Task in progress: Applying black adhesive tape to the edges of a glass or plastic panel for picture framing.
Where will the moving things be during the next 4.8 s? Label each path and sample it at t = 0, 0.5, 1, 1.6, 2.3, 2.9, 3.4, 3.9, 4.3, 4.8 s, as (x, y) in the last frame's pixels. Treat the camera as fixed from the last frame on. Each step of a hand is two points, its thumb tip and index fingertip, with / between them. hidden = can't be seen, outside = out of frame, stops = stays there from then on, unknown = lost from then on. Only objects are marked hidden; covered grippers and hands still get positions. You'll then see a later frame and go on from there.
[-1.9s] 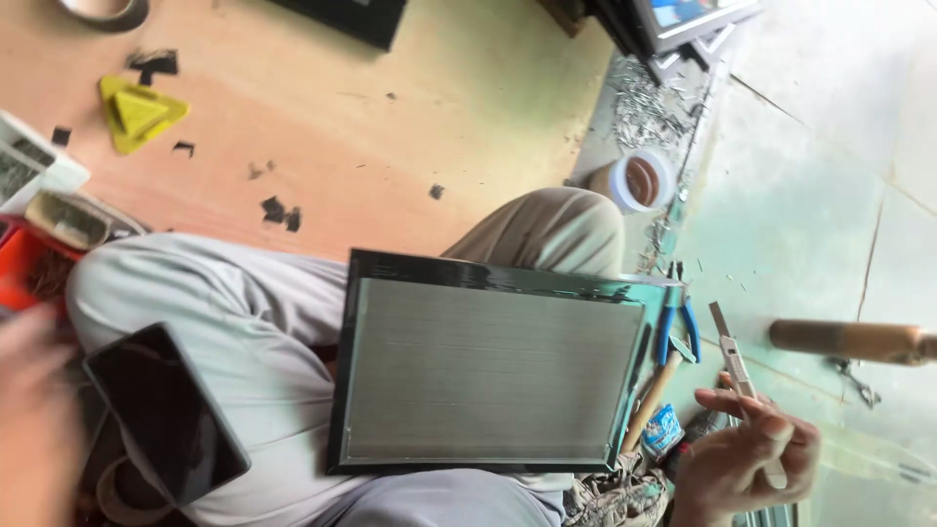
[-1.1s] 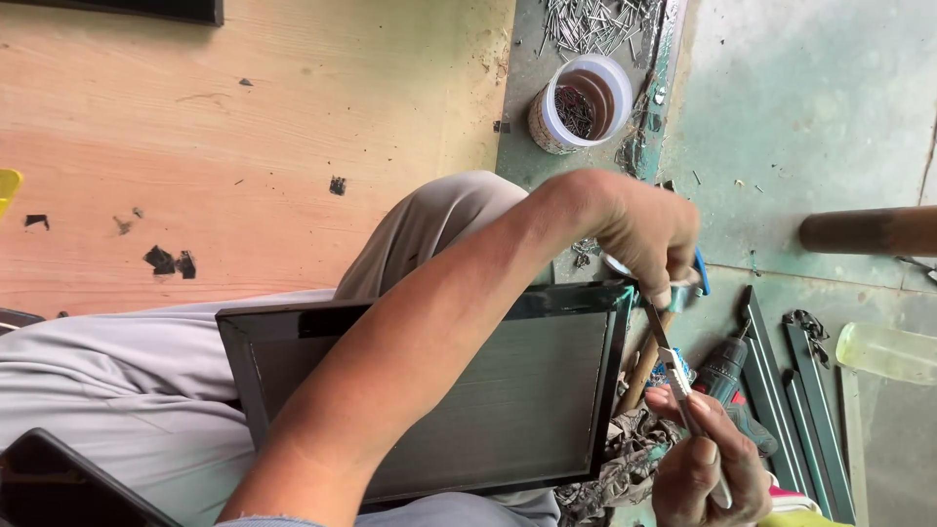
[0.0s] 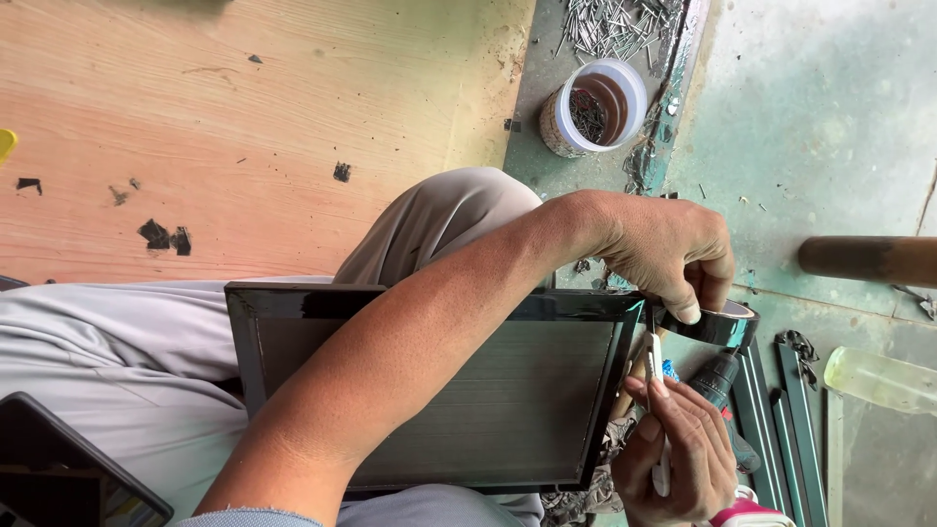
black-edged picture frame panel: (436, 391) (436, 391) (436, 391) (436, 391) (436, 391) (461, 378) (442, 371) (433, 371) (428, 364) (434, 355)
roll of black tape: (714, 322) (716, 322) (663, 359) (474, 515) (463, 490) (696, 391) (820, 339) (760, 329) hidden hidden
white utility knife: (657, 395) (652, 427) hidden hidden hidden hidden hidden hidden hidden hidden
left hand: (686, 321)/(700, 315) (684, 316)/(703, 311) (609, 401)/(626, 370) outside/(357, 503) outside/(355, 509) (192, 336)/(173, 344) (225, 307)/(211, 313) (227, 297)/(211, 300) (224, 290)/(209, 294) (226, 282)/(208, 288)
right hand: (655, 395)/(654, 379) (660, 420)/(656, 399) (638, 346)/(653, 335) outside outside/(466, 526) unknown

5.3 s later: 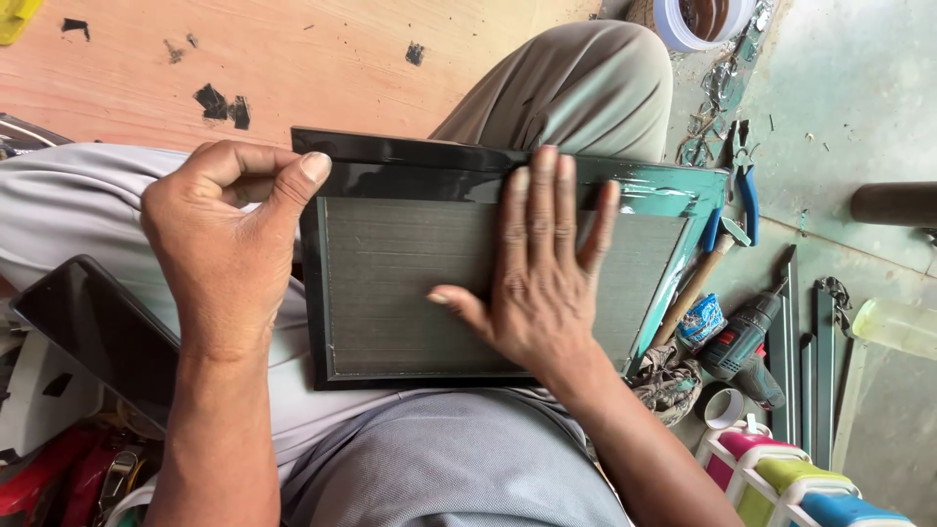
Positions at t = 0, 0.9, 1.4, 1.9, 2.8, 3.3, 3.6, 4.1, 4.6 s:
black-edged picture frame panel: (495, 268) (487, 273) (502, 281) (487, 295) (507, 302) (507, 284) stops
roll of black tape: hidden hidden hidden hidden hidden hidden hidden (749, 241) (774, 249)
white utility knife: hidden hidden hidden hidden hidden hidden hidden (825, 356) (770, 355)
left hand: (322, 160)/(302, 164) (291, 145)/(283, 153) (232, 137)/(250, 117) (338, 182)/(353, 157) (332, 169)/(339, 147) (421, 90)/(394, 41) (806, 209)/(800, 138) (713, 259)/(723, 245) (744, 264)/(766, 248)
right hand: (430, 291)/(526, 173) (289, 297)/(326, 170) (284, 410)/(269, 304) (325, 144)/(315, 22) (800, 125)/(887, 70) (667, 256)/(669, 232) (639, 253)/(643, 256) (839, 355)/(815, 358) (756, 332)/(778, 333)

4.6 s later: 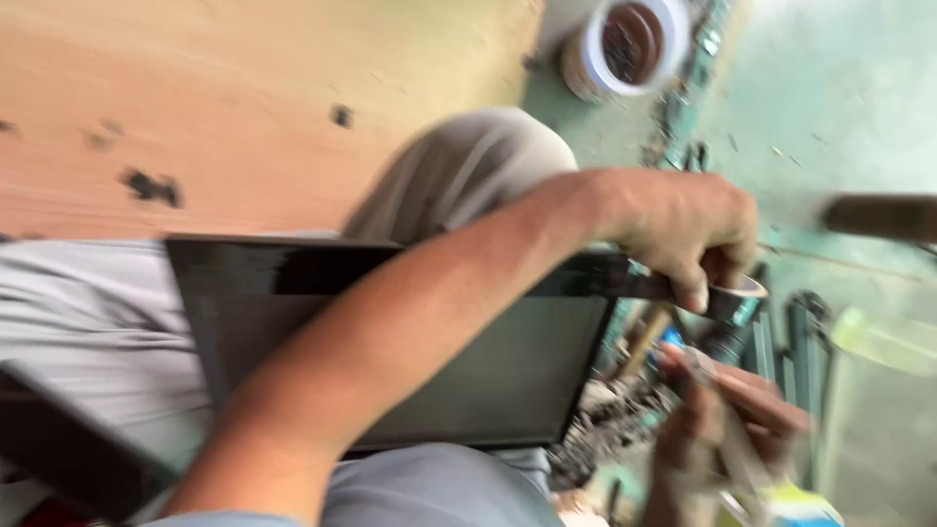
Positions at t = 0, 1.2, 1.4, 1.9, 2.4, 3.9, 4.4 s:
black-edged picture frame panel: (403, 347) (403, 347) (403, 347) (441, 392) (466, 334) (524, 322) (524, 322)
roll of black tape: (728, 297) (769, 263) (827, 187) (428, 52) (272, 163) (364, 50) (380, 393)
white utility knife: (725, 410) (658, 370) hidden hidden hidden hidden hidden
left hand: (697, 313)/(721, 295) (737, 273)/(764, 260) (761, 222)/(834, 166) (454, 121)/(390, 13) (310, 204)/(322, 138) (373, 95)/(397, 108) (415, 413)/(393, 412)
right hand: (709, 387)/(734, 385) (628, 339)/(631, 347) (631, 332)/(642, 310) (604, 411)/(608, 382) (664, 206)/(665, 210) (857, 132)/(847, 104) (452, 398)/(489, 320)

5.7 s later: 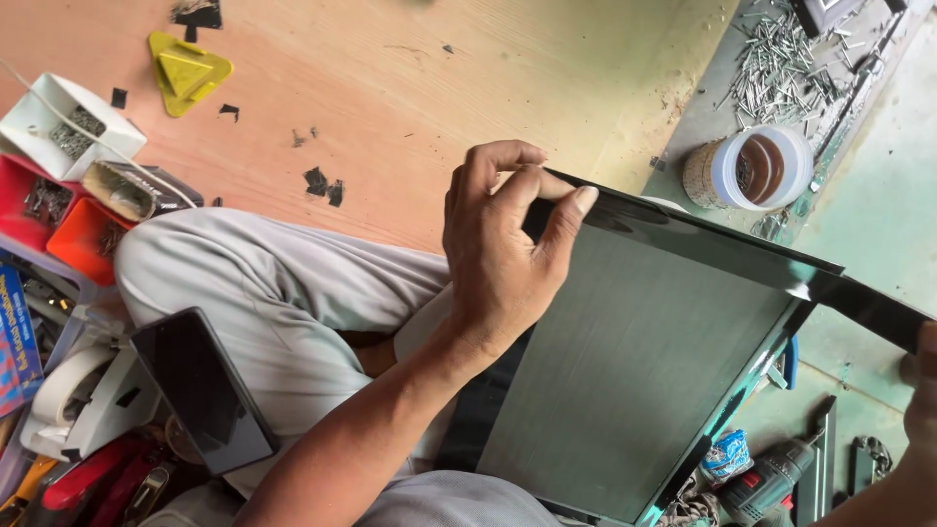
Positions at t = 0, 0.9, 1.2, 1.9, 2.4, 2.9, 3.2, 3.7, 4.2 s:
black-edged picture frame panel: (632, 366) (630, 371) (624, 367) (621, 347) (632, 346) (625, 360) (642, 367) (634, 365) (627, 368)
roll of black tape: hidden outside (891, 285) (891, 269) stops
left hand: (594, 194)/(567, 199) (575, 180)/(557, 190) (573, 178)/(560, 188) (582, 164)/(564, 176) (563, 149)/(557, 154) (540, 136)/(535, 117) (597, 159)/(578, 175) (613, 180)/(585, 183) (587, 137)/(573, 155)
right hand: (917, 355)/(903, 367) (871, 297)/(891, 315) (867, 299)/(898, 298) (617, 283)/(747, 222) (506, 266)/(608, 182) (480, 263)/(530, 169) (488, 291)/(553, 200) (706, 311)/(822, 265) (744, 338)/(830, 290)

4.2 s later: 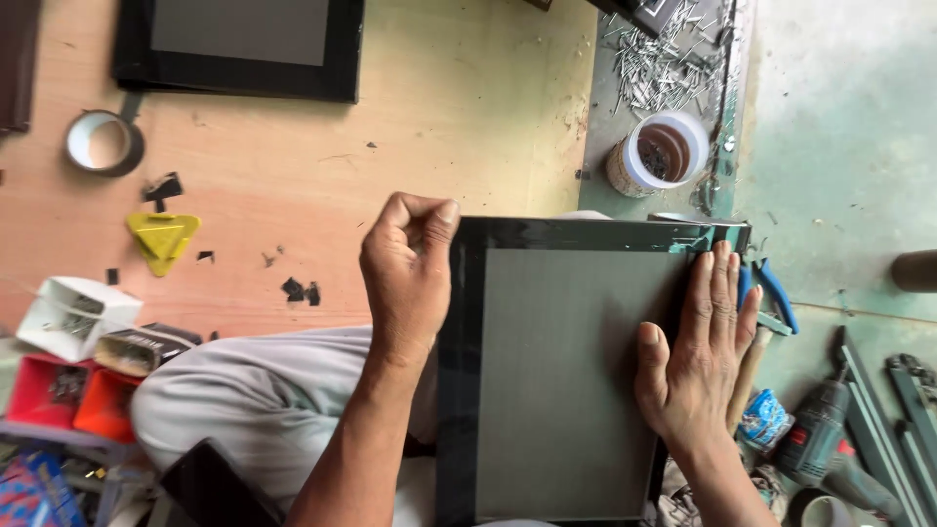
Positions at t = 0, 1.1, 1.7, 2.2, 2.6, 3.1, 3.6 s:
black-edged picture frame panel: (574, 378) (555, 373) stops
roll of black tape: (700, 228) (717, 231) (808, 226) (810, 225) (800, 224) (789, 226) (788, 168)
white utility knife: hidden (827, 361) (754, 331) (724, 322) (713, 318) (702, 302) hidden
left hand: (453, 202)/(451, 217) (726, 249)/(694, 227) (766, 252)/(779, 238) (772, 257)/(793, 240) (765, 256)/(787, 240) (753, 258)/(778, 240) (773, 209)/(778, 193)
right hand: (650, 322)/(713, 254) (800, 360)/(805, 346) (738, 354)/(753, 331) (708, 333)/(729, 303) (700, 328)/(715, 293) (688, 304)/(706, 270) (686, 326)/(692, 310)

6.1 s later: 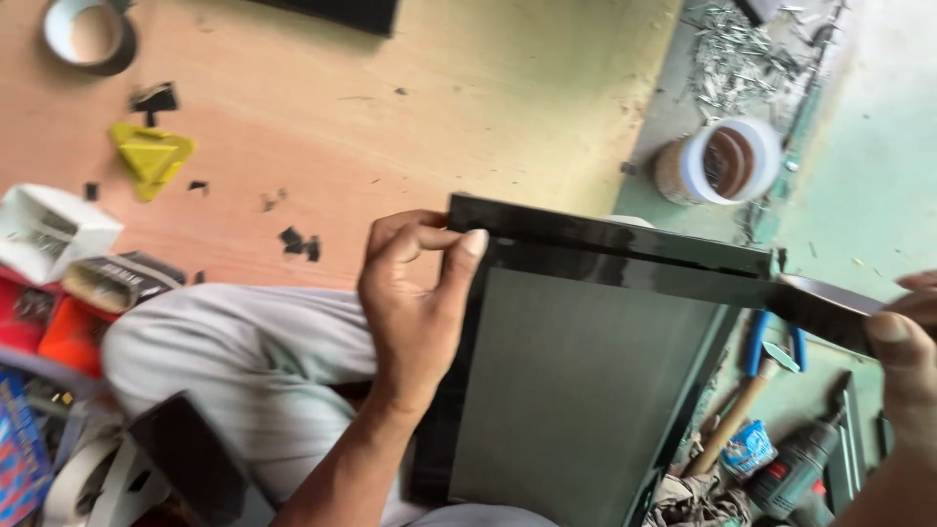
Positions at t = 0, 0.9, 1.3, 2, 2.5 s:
black-edged picture frame panel: (578, 381) (586, 369) (585, 362) (604, 354) (588, 369)
left hand: (481, 237)/(462, 248) (472, 224)/(460, 242) (469, 214)/(459, 227) (428, 200)/(431, 203) (471, 217)/(473, 190)
right hand: (879, 327)/(905, 313) (789, 309)/(813, 293) (556, 311)/(684, 240) (416, 312)/(452, 213) (414, 350)/(477, 248)

